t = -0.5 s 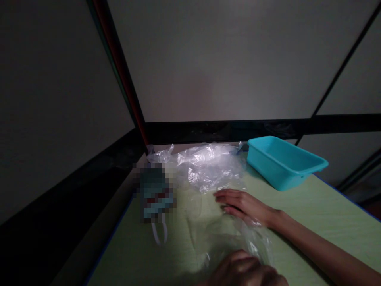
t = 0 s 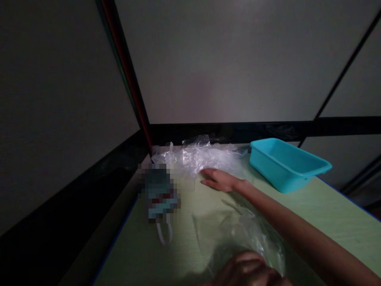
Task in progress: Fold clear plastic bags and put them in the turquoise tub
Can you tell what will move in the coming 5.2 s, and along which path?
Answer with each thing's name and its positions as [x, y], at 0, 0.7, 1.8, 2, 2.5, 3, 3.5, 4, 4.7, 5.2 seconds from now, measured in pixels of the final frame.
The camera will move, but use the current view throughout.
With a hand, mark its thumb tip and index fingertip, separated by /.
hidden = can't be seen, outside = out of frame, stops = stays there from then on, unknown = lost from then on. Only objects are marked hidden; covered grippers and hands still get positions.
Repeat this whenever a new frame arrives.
clear plastic bag: hidden [269, 260] [261, 261] [261, 261] [261, 254] [257, 236] [258, 230] [252, 225] [255, 216] [248, 234]
right hand: [203, 183]/[199, 178] [250, 222]/[240, 205] [264, 253]/[242, 217] [264, 242]/[242, 207] [259, 225]/[246, 201] [254, 205]/[250, 190] [265, 195]/[262, 183] [264, 195]/[257, 191] [290, 219]/[288, 225] [287, 269]/[276, 266]

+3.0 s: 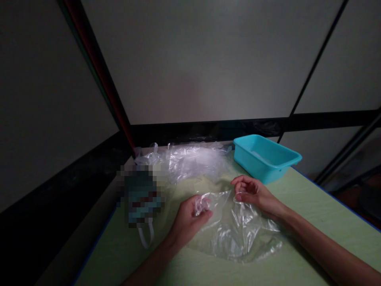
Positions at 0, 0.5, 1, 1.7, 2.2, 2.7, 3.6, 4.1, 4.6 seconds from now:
clear plastic bag: [237, 228] [238, 222] [234, 219] [234, 209] [227, 227] [244, 246] [248, 254] [242, 248] [241, 247]
left hand: [213, 212]/[210, 206] [210, 207]/[205, 212] [206, 211]/[205, 215] [195, 203]/[202, 206] [190, 201]/[193, 198] [208, 218]/[212, 213] [219, 233]/[226, 217] [218, 237]/[231, 219] [222, 246]/[231, 223]
right hand: [234, 199]/[232, 186] [244, 188]/[242, 178] [245, 189]/[239, 186] [263, 208]/[260, 214] [260, 254]/[250, 253] [267, 239]/[248, 217] [237, 215]/[238, 219] [240, 192]/[238, 195] [234, 201]/[226, 195]

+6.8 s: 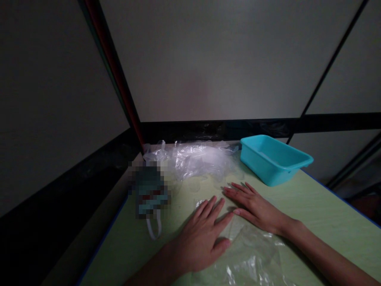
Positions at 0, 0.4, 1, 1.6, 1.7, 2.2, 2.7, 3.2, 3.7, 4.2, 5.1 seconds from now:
clear plastic bag: [244, 246] [244, 246] [245, 245] [246, 243] [246, 244] [247, 244] [246, 241] [245, 238] [246, 240] [246, 241] [240, 243]
right hand: [234, 212]/[224, 192] [234, 208]/[225, 191] [237, 201]/[232, 185] [245, 192]/[235, 183] [244, 192]/[233, 181] [237, 187]/[225, 177] [233, 183]/[229, 169] [237, 182]/[233, 167] [238, 179]/[237, 174] [232, 186]/[233, 181] [231, 216]/[229, 218]

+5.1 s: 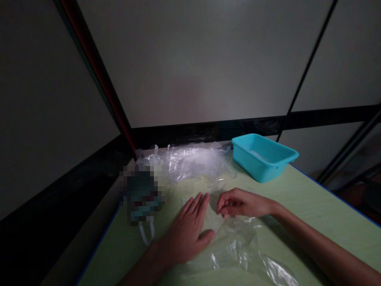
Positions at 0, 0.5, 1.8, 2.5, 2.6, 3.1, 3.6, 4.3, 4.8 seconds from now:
clear plastic bag: [233, 241] [235, 243] [240, 240] [242, 238] [242, 238] [237, 239] stops
left hand: [209, 233]/[210, 199] [210, 239]/[210, 198] [237, 261]/[238, 224] [231, 272]/[240, 227] [233, 275]/[242, 230] [197, 206]/[202, 199] [192, 207]/[200, 199] [194, 206]/[201, 199] [197, 206]/[203, 197]
right hand: [223, 215]/[221, 217] [254, 240]/[265, 238] [271, 263]/[259, 269] [273, 261]/[265, 265] [250, 232]/[248, 237] [231, 202]/[224, 190] [232, 196]/[225, 183] [230, 200]/[225, 184] [234, 188]/[228, 184]

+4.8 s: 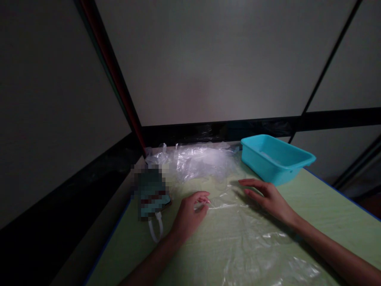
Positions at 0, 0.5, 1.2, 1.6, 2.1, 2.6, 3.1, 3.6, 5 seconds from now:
left hand: [205, 206]/[211, 197] [205, 205]/[211, 201] [207, 207]/[213, 205] [207, 207]/[213, 207] [205, 208]/[212, 198] [208, 209]/[212, 200] [221, 226]/[224, 203] [226, 226]/[218, 200] [221, 229]/[213, 199]
right hand: [244, 190]/[237, 185] [238, 204]/[232, 188] [239, 200]/[232, 185] [236, 206]/[230, 189] [242, 192]/[234, 187] [249, 184]/[249, 195] [237, 215]/[229, 193] [227, 230]/[220, 194] [240, 215]/[233, 186]

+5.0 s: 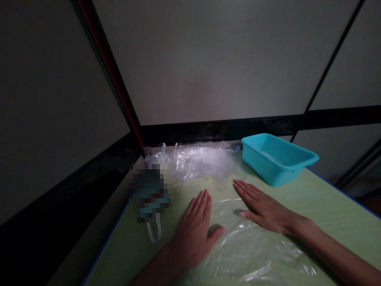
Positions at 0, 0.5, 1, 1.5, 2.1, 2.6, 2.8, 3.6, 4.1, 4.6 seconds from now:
left hand: [220, 230]/[213, 199] [221, 230]/[213, 199] [222, 230]/[213, 199] [221, 228]/[214, 198] [221, 228]/[218, 199] [221, 226]/[216, 200] [220, 224]/[211, 197] [226, 241]/[222, 207] stops

